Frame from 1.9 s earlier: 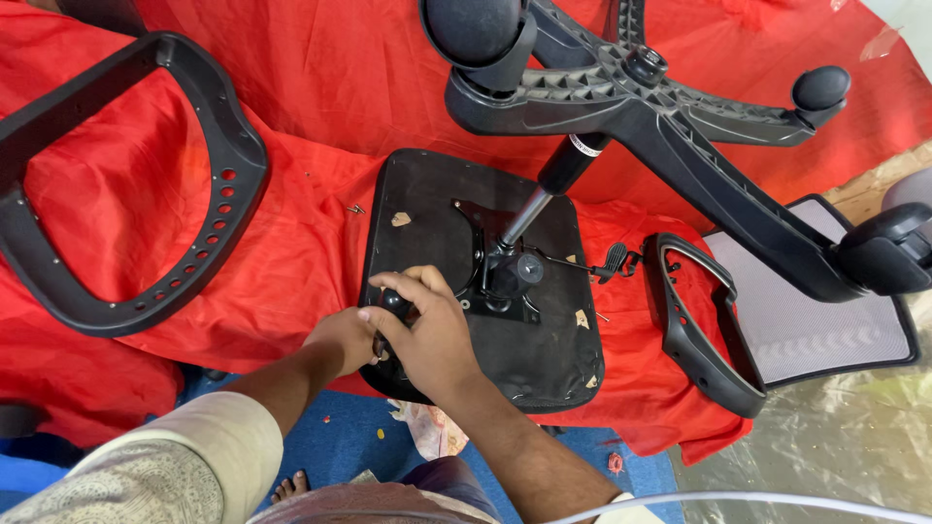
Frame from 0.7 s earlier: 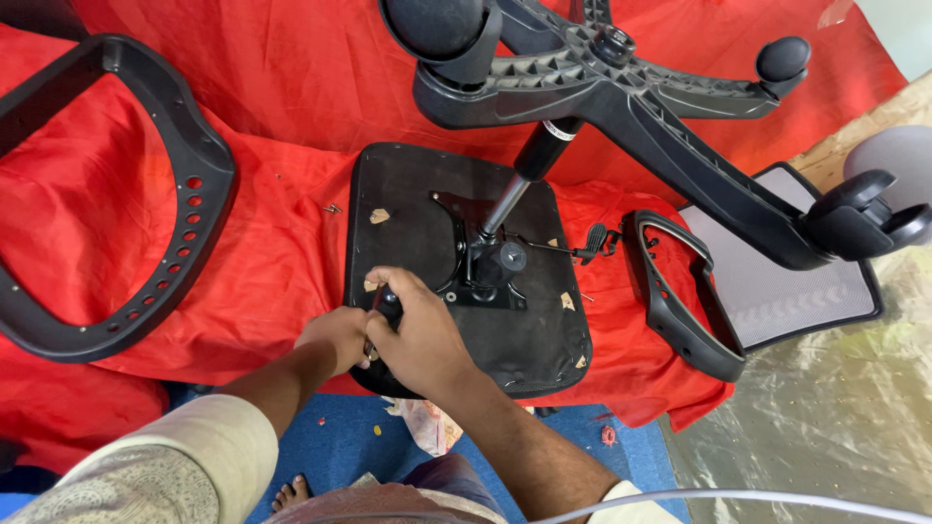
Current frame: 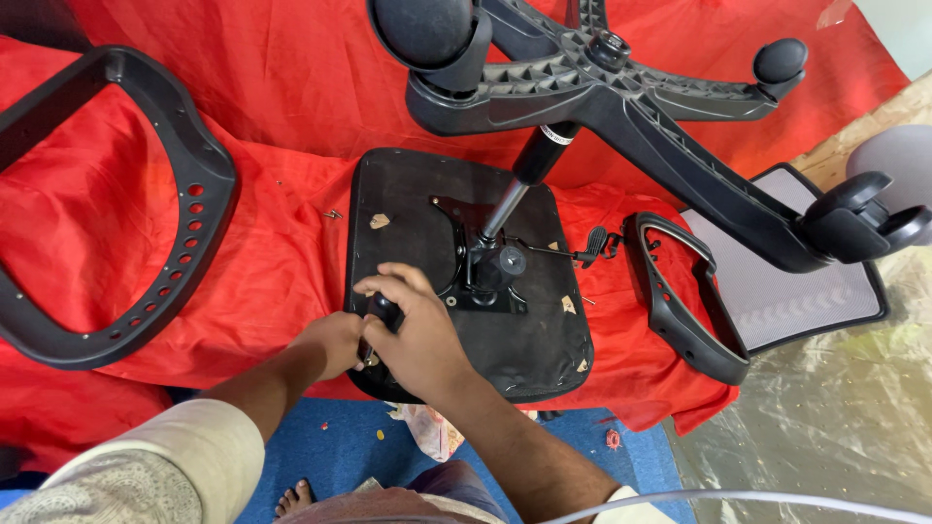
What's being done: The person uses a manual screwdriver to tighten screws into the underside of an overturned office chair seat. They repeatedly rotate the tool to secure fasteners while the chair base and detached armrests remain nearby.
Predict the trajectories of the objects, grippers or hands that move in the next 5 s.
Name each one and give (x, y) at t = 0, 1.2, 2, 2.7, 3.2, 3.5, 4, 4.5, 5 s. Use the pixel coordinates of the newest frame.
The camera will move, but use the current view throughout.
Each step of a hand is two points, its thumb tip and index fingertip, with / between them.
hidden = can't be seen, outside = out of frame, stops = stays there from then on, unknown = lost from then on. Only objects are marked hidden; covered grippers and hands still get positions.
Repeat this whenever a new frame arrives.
right hand: (364, 316)/(358, 284) (365, 337)/(352, 299) (356, 320)/(359, 288) (354, 320)/(364, 291) (366, 332)/(351, 293) (354, 328)/(352, 292) (355, 325)/(366, 295) (376, 319)/(365, 287) (377, 305)/(377, 260)

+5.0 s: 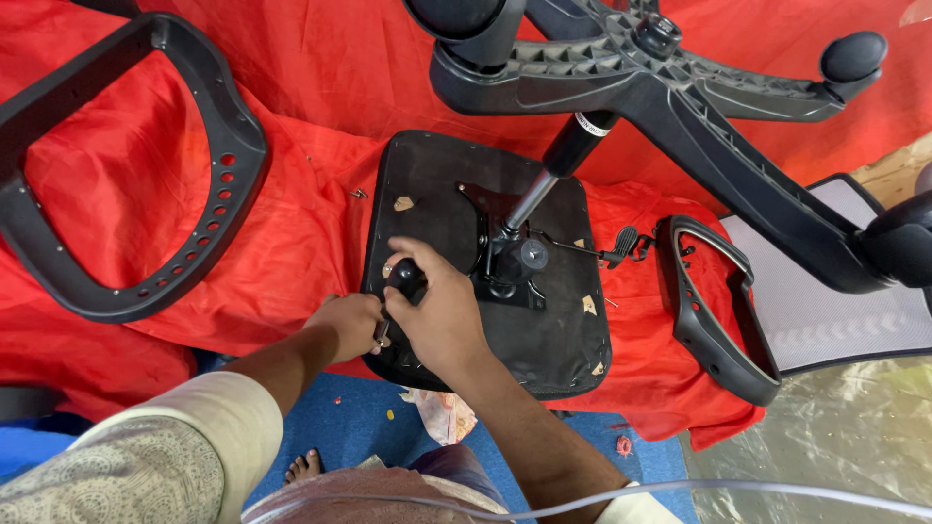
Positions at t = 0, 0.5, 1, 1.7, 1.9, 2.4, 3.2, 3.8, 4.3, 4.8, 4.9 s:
black-handled screwdriver: (402, 287) (401, 292) (403, 289) (377, 280) (377, 270) (396, 269) (391, 265) (402, 277) (415, 274) stops
small metal screw: (383, 342) (384, 340) (387, 335) (382, 340) (381, 339) (382, 338) (384, 337) (381, 328) (384, 326) stops
left hand: (377, 347)/(378, 342) (379, 350)/(382, 343) (380, 348)/(383, 341) (383, 348)/(377, 333) (387, 350)/(375, 329) (385, 349)/(375, 332) (386, 348)/(373, 334) (377, 327)/(375, 324) stops
right hand: (389, 293)/(393, 247) (379, 289)/(380, 254) (377, 284)/(386, 259) (353, 288)/(350, 259) (369, 271)/(357, 226) (380, 272)/(376, 241) (377, 273)/(367, 233) (387, 280)/(390, 243) (407, 273)/(402, 234) (396, 270)/(419, 243) (395, 272)/(418, 245)

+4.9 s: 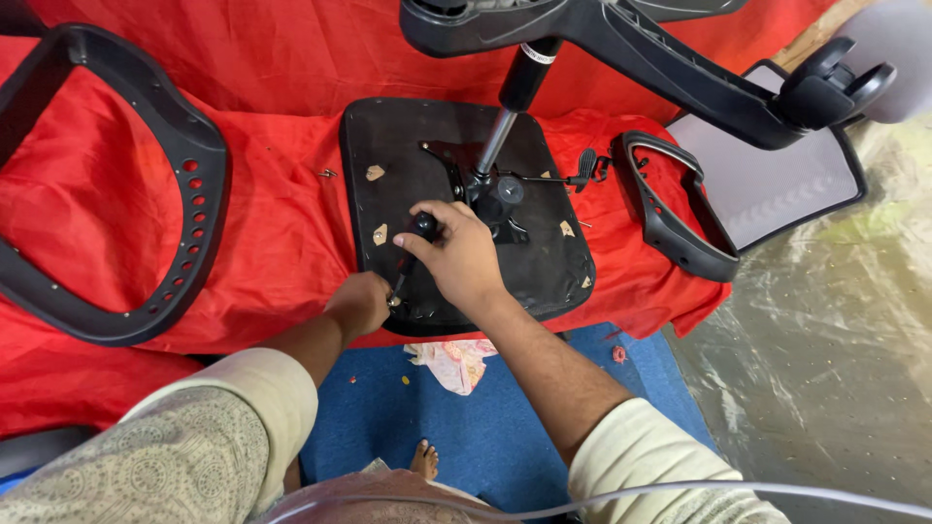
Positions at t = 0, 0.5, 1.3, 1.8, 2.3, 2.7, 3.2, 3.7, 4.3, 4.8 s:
black-handled screwdriver: (415, 243) (407, 250) (391, 252) (386, 261) (391, 258) (392, 264) (390, 268) (382, 263) (391, 268) (389, 269)
small metal screw: (393, 300) (395, 302) (393, 297) (393, 301) (391, 303) (391, 307) (386, 312) (382, 319) (384, 319) (383, 310)
left hand: (377, 302)/(388, 303) (387, 299)/(398, 289) (379, 316)/(384, 302) (376, 303)/(379, 299) (399, 298)/(392, 295) (388, 296)/(385, 300) (383, 281)/(384, 304) (380, 295)/(381, 313) (382, 322)/(382, 317) (388, 315)/(382, 307)
right hand: (400, 244)/(414, 215) (406, 255)/(396, 220) (373, 261)/(369, 229) (370, 272)/(368, 239) (368, 269)/(370, 234) (369, 275)/(363, 232) (378, 280)/(366, 241) (372, 272)/(365, 232) (385, 274)/(364, 238) (383, 280)/(369, 236)

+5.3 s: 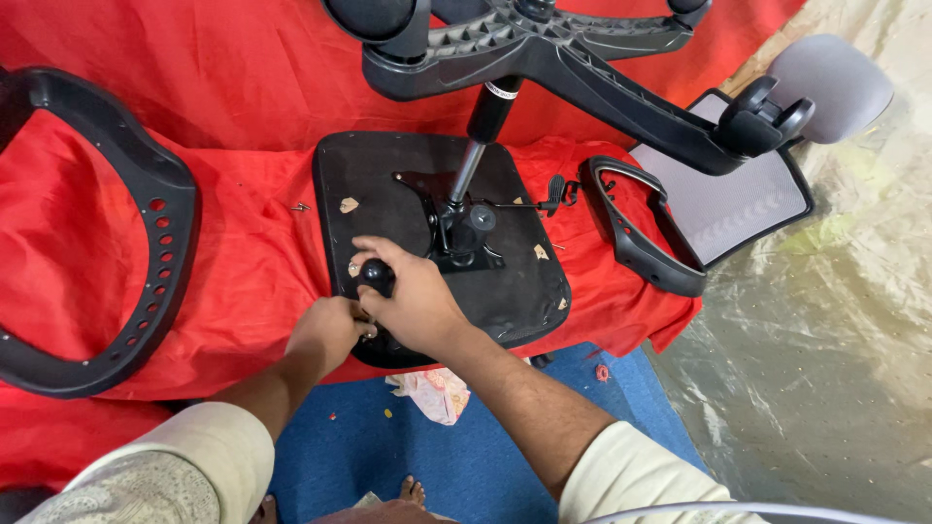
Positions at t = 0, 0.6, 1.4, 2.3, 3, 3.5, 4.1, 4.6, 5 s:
left hand: (370, 328)/(365, 326) (370, 320)/(374, 320) (372, 323)/(379, 319) (374, 318)/(372, 315) (371, 336)/(369, 321) (353, 335)/(370, 326) (352, 343)/(369, 332) (355, 352)/(367, 331) (355, 351)/(366, 334)
right hand: (366, 293)/(359, 247) (369, 288)/(362, 243) (364, 285)/(352, 243) (352, 288)/(353, 258) (358, 286)/(356, 253) (338, 292)/(343, 259) (355, 288)/(345, 254) (359, 288)/(346, 252) (346, 290)/(349, 259)

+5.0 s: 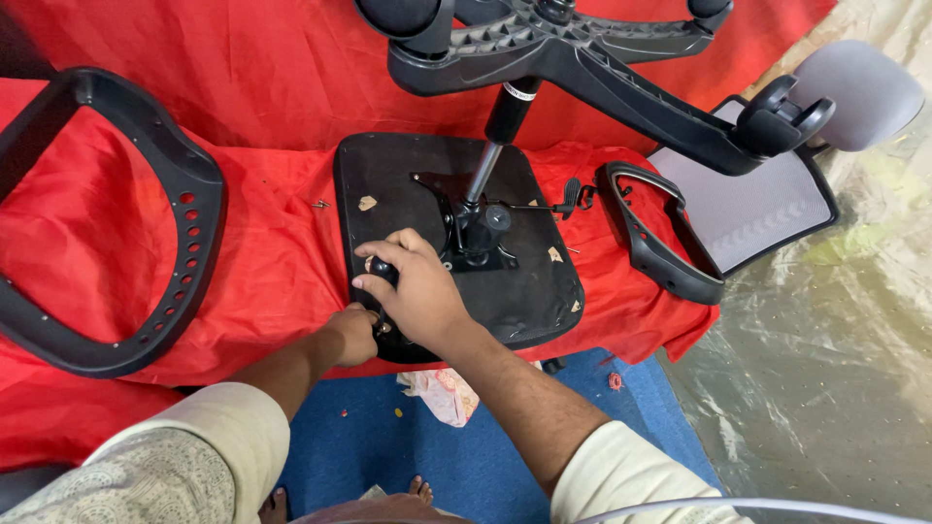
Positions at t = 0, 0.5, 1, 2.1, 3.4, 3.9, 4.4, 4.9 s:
black-handled screwdriver: (380, 278) (381, 279) (378, 279) (372, 269) (357, 283) (368, 283) (372, 280) (377, 270)
left hand: (366, 345)/(377, 329) (371, 349)/(380, 329) (383, 316)/(371, 317) (382, 322)/(374, 318) (381, 323)/(375, 318) (379, 338)/(374, 328) stops
right hand: (357, 284)/(361, 253) (362, 290)/(364, 263) (372, 286)/(353, 248) (381, 280)/(357, 240) (363, 298)/(337, 254) (339, 289)/(340, 267) (358, 284)/(346, 255) (367, 277)/(360, 234)

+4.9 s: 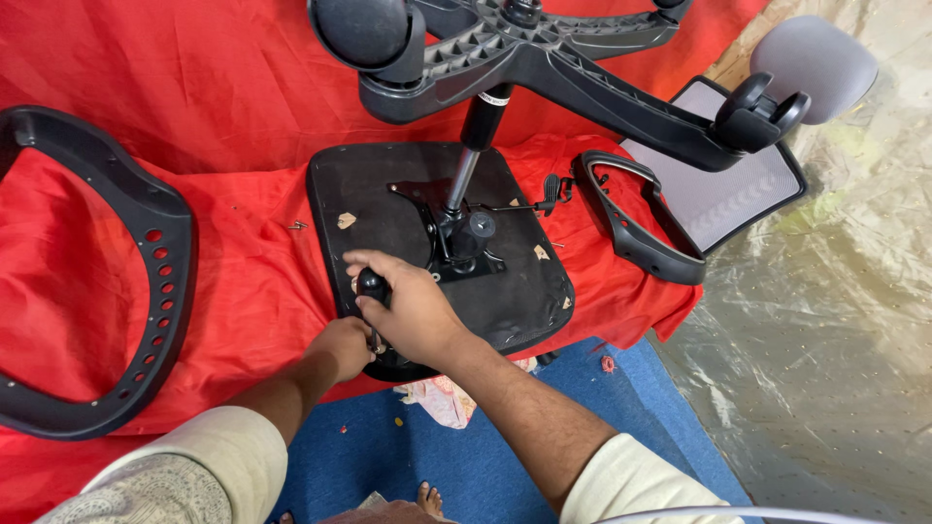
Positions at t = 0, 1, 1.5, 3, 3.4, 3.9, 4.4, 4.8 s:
black-handled screwdriver: (371, 295) (367, 302) (362, 302) (362, 295) (362, 292) (364, 294) (352, 299) (354, 303)
left hand: (372, 355)/(374, 348) (368, 331)/(368, 337) (374, 331)/(365, 330) (373, 358)/(372, 356) (377, 355)/(366, 336) (379, 346)/(372, 341) (378, 350)/(373, 341) (377, 345)/(370, 333)
right hand: (363, 305)/(350, 260) (350, 315)/(342, 287) (348, 323)/(341, 285) (338, 305)/(331, 268) (351, 301)/(329, 267) (345, 300)/(327, 267) (340, 310)/(320, 279) (338, 325)/(334, 294)

